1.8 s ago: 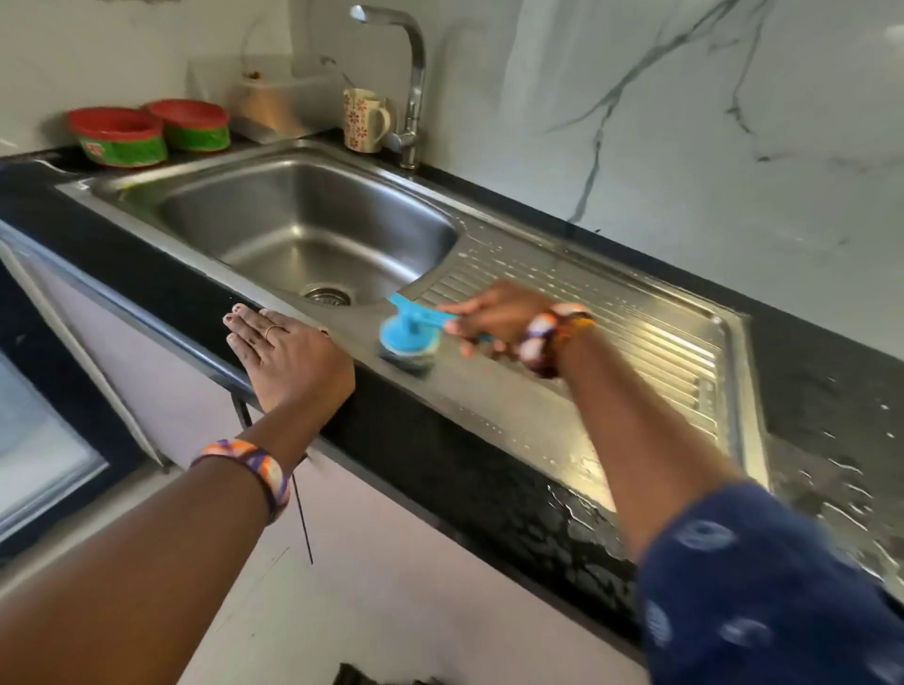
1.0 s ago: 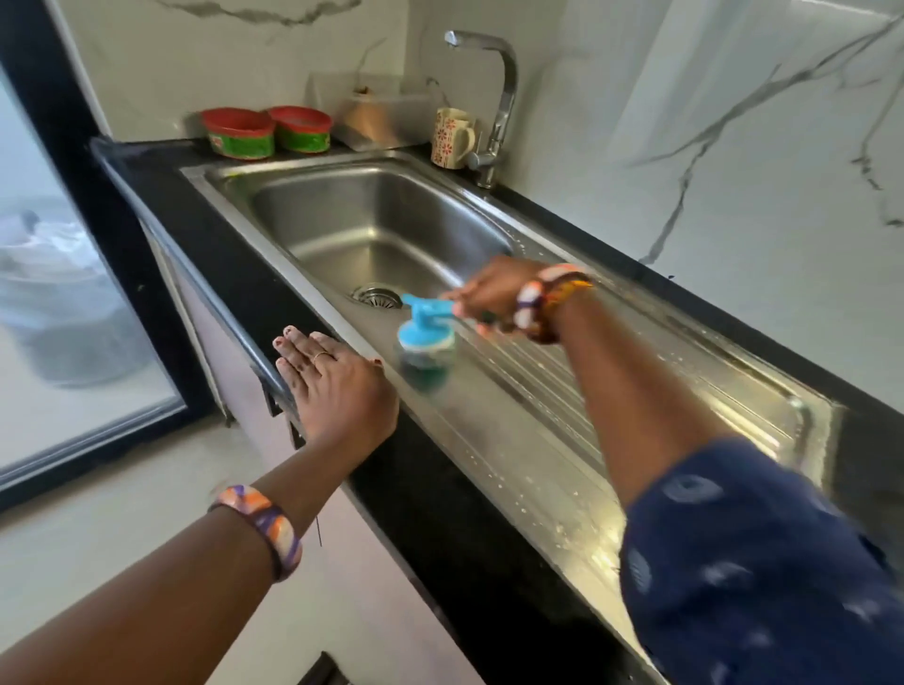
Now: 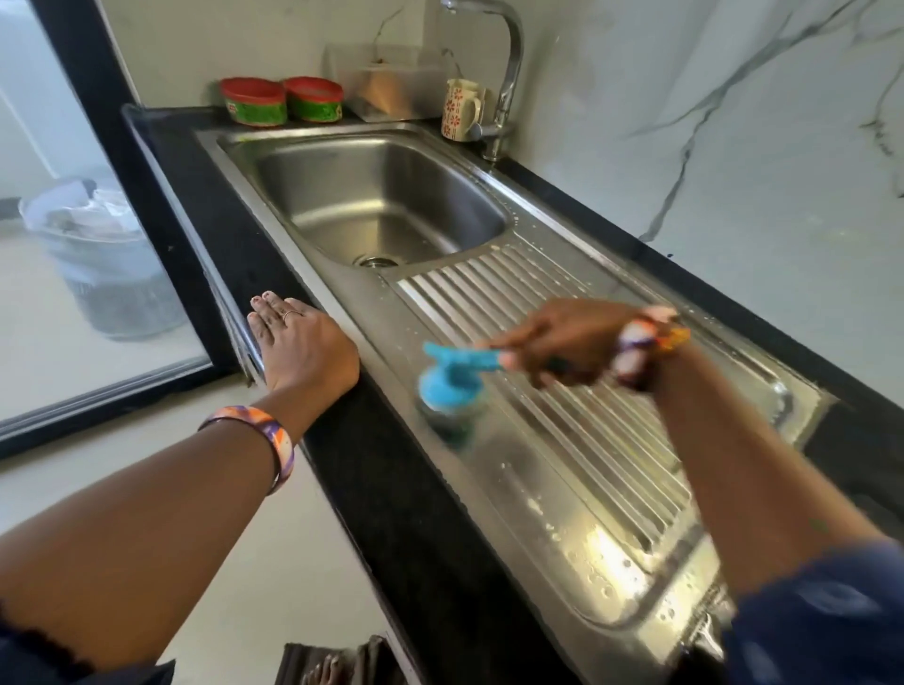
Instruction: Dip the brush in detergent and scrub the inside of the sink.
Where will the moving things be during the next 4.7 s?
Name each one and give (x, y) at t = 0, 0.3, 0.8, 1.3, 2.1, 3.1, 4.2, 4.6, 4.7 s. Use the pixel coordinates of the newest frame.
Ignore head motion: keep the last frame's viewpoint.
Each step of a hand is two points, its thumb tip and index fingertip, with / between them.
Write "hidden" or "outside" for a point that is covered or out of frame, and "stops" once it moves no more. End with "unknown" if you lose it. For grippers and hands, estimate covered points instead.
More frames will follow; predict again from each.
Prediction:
blue dish brush: (458, 374) (548, 497) (530, 459) (419, 333) (409, 331) (289, 186) (296, 191) (314, 214) (323, 227)
left hand: (314, 337)/(276, 296) (318, 337)/(280, 296) (315, 337)/(277, 295) (315, 333)/(277, 293) (315, 332)/(289, 288) (239, 229)/(219, 196) (241, 224)/(224, 190) (239, 229)/(220, 189) (237, 227)/(216, 184)
right hand: (514, 378)/(491, 374) (582, 451)/(557, 456) (584, 448)/(555, 448) (453, 325)/(436, 316) (439, 322)/(430, 308) (309, 186)/(312, 184) (307, 177)/(305, 173) (338, 200)/(323, 198) (343, 210)/(327, 211)

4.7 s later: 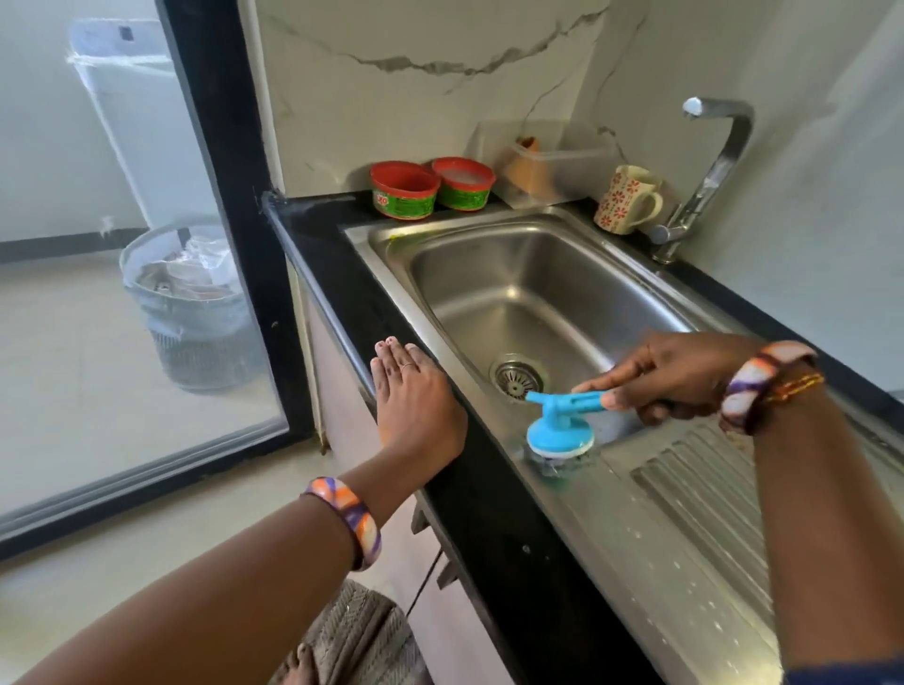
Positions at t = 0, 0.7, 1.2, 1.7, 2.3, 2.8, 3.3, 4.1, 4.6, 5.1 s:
blue dish brush: (566, 419) (394, 219) (468, 158) (472, 131) (453, 273) (448, 293) (552, 394) (514, 362) (523, 368) (452, 291)
left hand: (427, 385)/(401, 326) (356, 219)/(342, 187) (454, 186)/(444, 149) (454, 173)/(447, 161) (404, 205)/(381, 179) (383, 280)/(358, 259) (375, 280)/(356, 253) (372, 293)/(353, 262) (375, 287)/(358, 253) (376, 286)/(359, 253)
right hand: (600, 404)/(570, 397) (413, 211)/(412, 201) (481, 160)/(477, 161) (489, 141)/(482, 129) (490, 273)/(477, 257) (477, 297)/(473, 283) (584, 381)/(558, 371) (530, 337)/(515, 331) (558, 361)/(540, 354) (485, 303)/(482, 291)

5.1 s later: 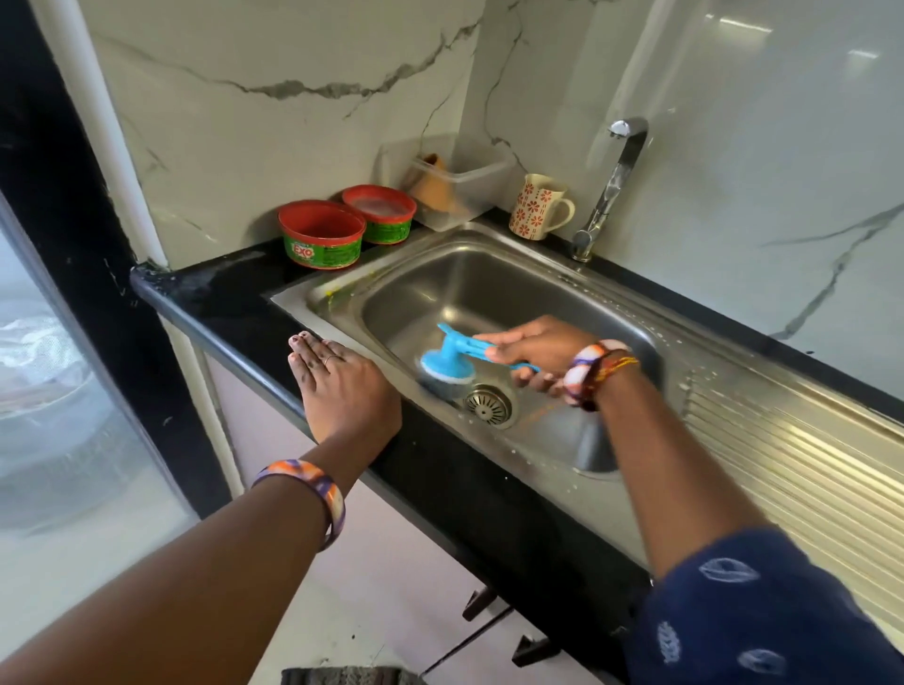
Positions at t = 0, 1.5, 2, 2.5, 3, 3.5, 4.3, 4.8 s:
blue dish brush: (455, 356) (571, 447) (392, 316) (340, 281) (341, 274) (322, 276) (388, 262) (349, 272)
left hand: (354, 368)/(316, 331) (344, 371)/(313, 332) (350, 367)/(316, 328) (284, 319)/(261, 290) (284, 319)/(257, 291) (253, 338)/(211, 302) (266, 322)/(224, 273) (267, 324)/(233, 278)
right hand: (503, 364)/(485, 347) (615, 435)/(578, 423) (412, 308)/(396, 294) (365, 272)/(353, 257) (369, 264)/(357, 253) (342, 274)/(326, 258) (407, 270)/(402, 258) (379, 265)/(371, 257)

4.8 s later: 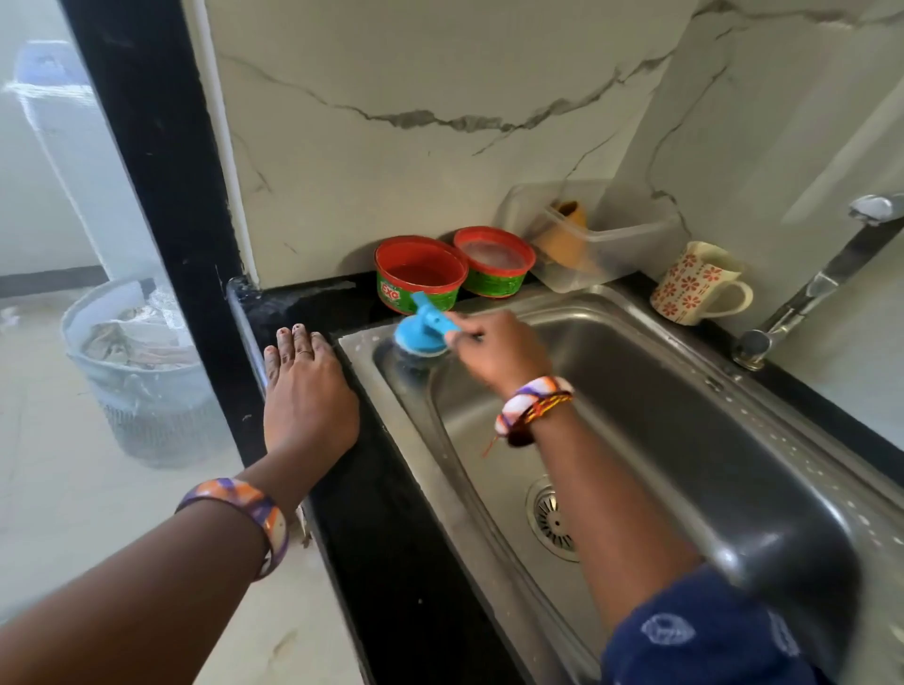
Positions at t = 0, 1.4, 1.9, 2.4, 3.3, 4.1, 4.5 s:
blue dish brush: (428, 328) (444, 328) (441, 319) (418, 327) (474, 325) (406, 338) (506, 311)
left hand: (321, 370)/(304, 311) (339, 355)/(318, 326) (337, 351)/(318, 315) (337, 361)/(315, 322) (337, 357)/(318, 319) stops
right hand: (463, 328)/(459, 315) (458, 347)/(450, 325) (461, 325)/(454, 309) (440, 326)/(431, 313) (492, 337)/(486, 324) (446, 338)/(435, 317) (521, 321)/(515, 308)

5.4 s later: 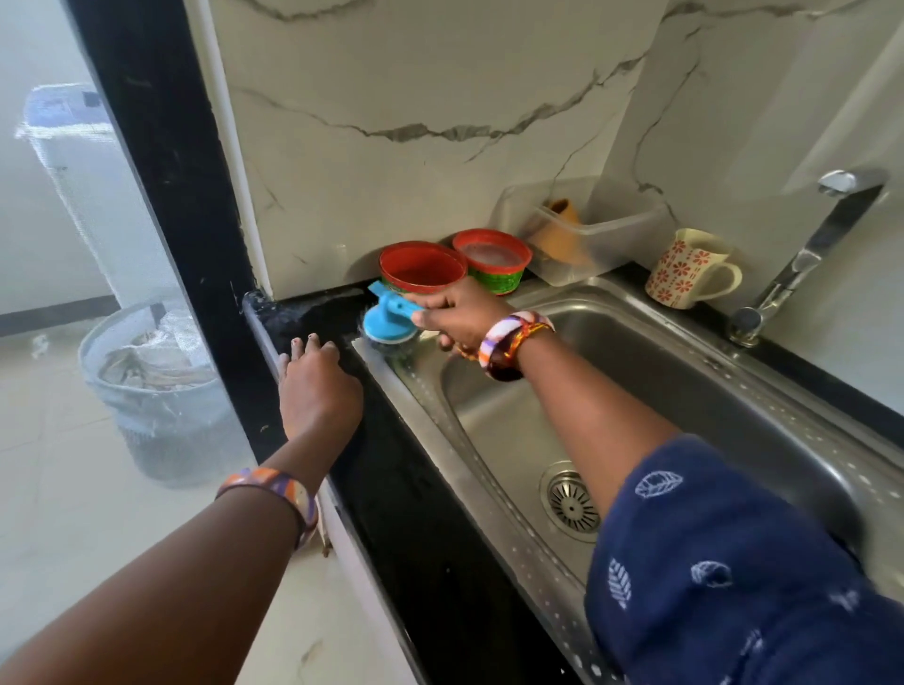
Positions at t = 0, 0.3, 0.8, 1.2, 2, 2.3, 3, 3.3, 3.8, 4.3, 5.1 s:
blue dish brush: (394, 315) (482, 449) (383, 324) (557, 304) (435, 337) (516, 306) (510, 311) (422, 346) (445, 376) (506, 307) (481, 358)
left hand: (328, 369)/(325, 335) (325, 369)/(329, 334) (336, 363)/(336, 329) (341, 359)/(337, 323) (339, 356)/(338, 324) (339, 355)/(339, 323) (338, 356)/(341, 328) (345, 361)/(341, 332) (341, 359)/(342, 334) (338, 356)/(339, 326) (341, 352)/(342, 324)
right hand: (424, 327)/(412, 310) (524, 447)/(484, 421) (419, 344)/(413, 317) (561, 319)/(565, 304) (455, 361)/(448, 346) (537, 311)/(535, 302) (518, 320)/(518, 305) (442, 351)/(433, 331) (467, 371)/(446, 350) (516, 309)/(511, 297) (497, 357)/(492, 351)

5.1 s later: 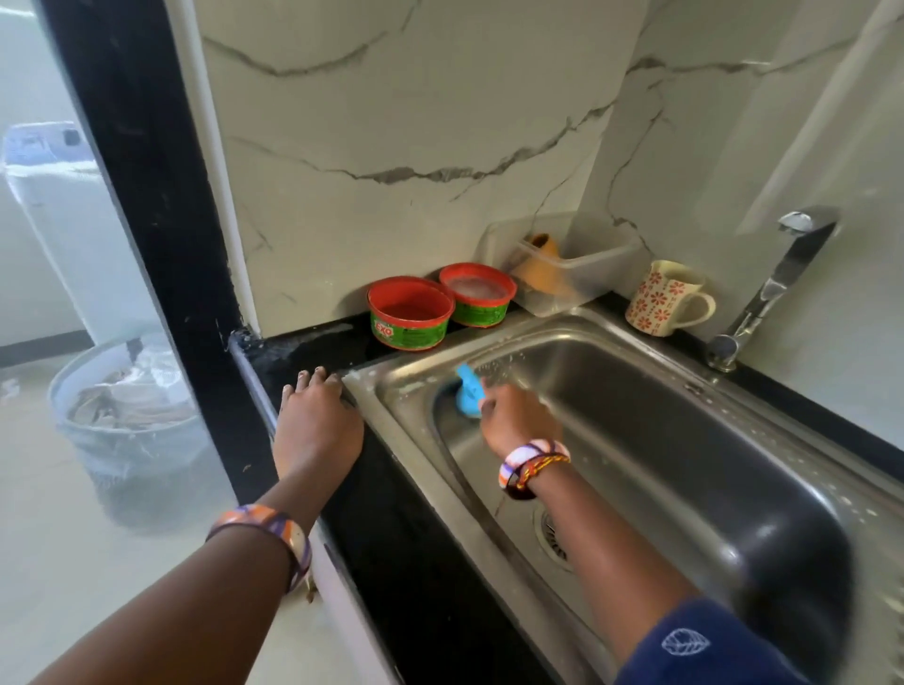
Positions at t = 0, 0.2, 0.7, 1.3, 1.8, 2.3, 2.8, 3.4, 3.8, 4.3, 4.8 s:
blue dish brush: (470, 393) (454, 359) (415, 385) (521, 475) (480, 281) (476, 263) (485, 279) (481, 263) (513, 322) (568, 328) (585, 321)
left hand: (330, 391)/(331, 362) (332, 395)/(331, 366) (331, 395)/(334, 371) (353, 408)/(358, 384) (445, 294)/(452, 288) (467, 303)/(470, 296) (467, 302)/(488, 292) (470, 300)/(475, 296) (445, 287)/(450, 277) (360, 377)/(349, 348) (360, 377)/(351, 347)
right hand: (486, 392)/(481, 385) (472, 365)/(468, 340) (436, 377)/(423, 364) (560, 471)/(537, 442) (499, 307)/(500, 271) (472, 278)/(482, 274) (492, 281)/(497, 282) (493, 276)/(488, 263) (535, 345)/(538, 317) (580, 343)/(576, 326) (605, 331)/(597, 319)

